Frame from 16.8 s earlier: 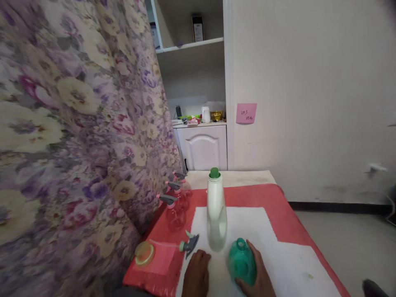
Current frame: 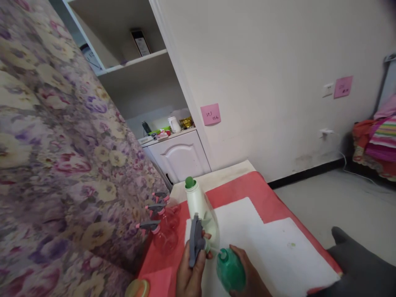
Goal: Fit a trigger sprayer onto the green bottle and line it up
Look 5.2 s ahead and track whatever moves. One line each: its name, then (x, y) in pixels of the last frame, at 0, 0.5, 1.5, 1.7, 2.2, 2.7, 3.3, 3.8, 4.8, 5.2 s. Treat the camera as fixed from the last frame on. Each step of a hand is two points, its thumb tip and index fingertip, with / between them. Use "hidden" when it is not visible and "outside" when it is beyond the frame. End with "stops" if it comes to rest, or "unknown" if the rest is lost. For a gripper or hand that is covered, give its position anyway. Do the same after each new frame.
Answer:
gray and pale green trigger sprayer: (197, 240) (219, 249) (218, 249) (218, 248) (219, 248) (219, 248) stops
left hand: (201, 250)/(201, 236) (223, 256)/(223, 246) (224, 259)/(224, 249) (223, 256)/(225, 252) (228, 255)/(225, 250) (227, 262)/(225, 249) (227, 265)/(222, 246) (228, 264)/(222, 246) (226, 262)/(219, 242) (227, 262)/(220, 242)
right hand: (236, 292)/(230, 248) (237, 291)/(231, 248) (237, 292)/(231, 248) (237, 292)/(231, 248) (232, 287)/(231, 246) (228, 263)/(219, 254) (225, 258)/(221, 253) (225, 259)/(221, 255) (223, 259)/(222, 259) (222, 258)/(221, 254)

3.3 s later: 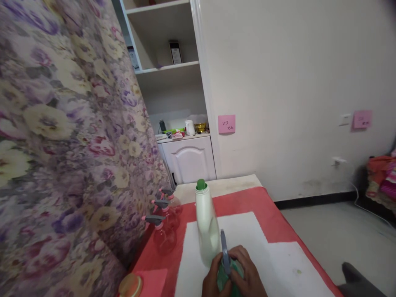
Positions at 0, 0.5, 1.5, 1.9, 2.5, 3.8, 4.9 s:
left hand: (230, 275)/(225, 255) (231, 273)/(225, 254) (229, 271)/(222, 250) (230, 272)/(224, 250) (224, 245)/(227, 250) (228, 248)/(229, 253) (226, 248)/(226, 254)

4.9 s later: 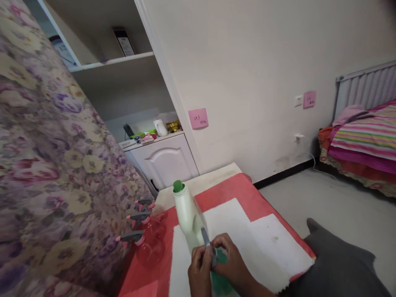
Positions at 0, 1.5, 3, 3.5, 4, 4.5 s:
translucent green bottle: (220, 275) (221, 273) (222, 274) (222, 273) (224, 276) (226, 285)
gray and pale green trigger sprayer: (208, 247) (210, 245) (209, 245) (209, 244) (214, 247) (217, 253)
left hand: (209, 246)/(211, 251) (212, 246)/(214, 251) (210, 246)/(213, 251) (211, 245)/(213, 250) (213, 270)/(212, 255) outside/(215, 260)
right hand: (210, 260)/(214, 250) (211, 265)/(213, 249) (211, 262)/(212, 252) (214, 266)/(212, 250) outside/(224, 252) outside/(224, 260)

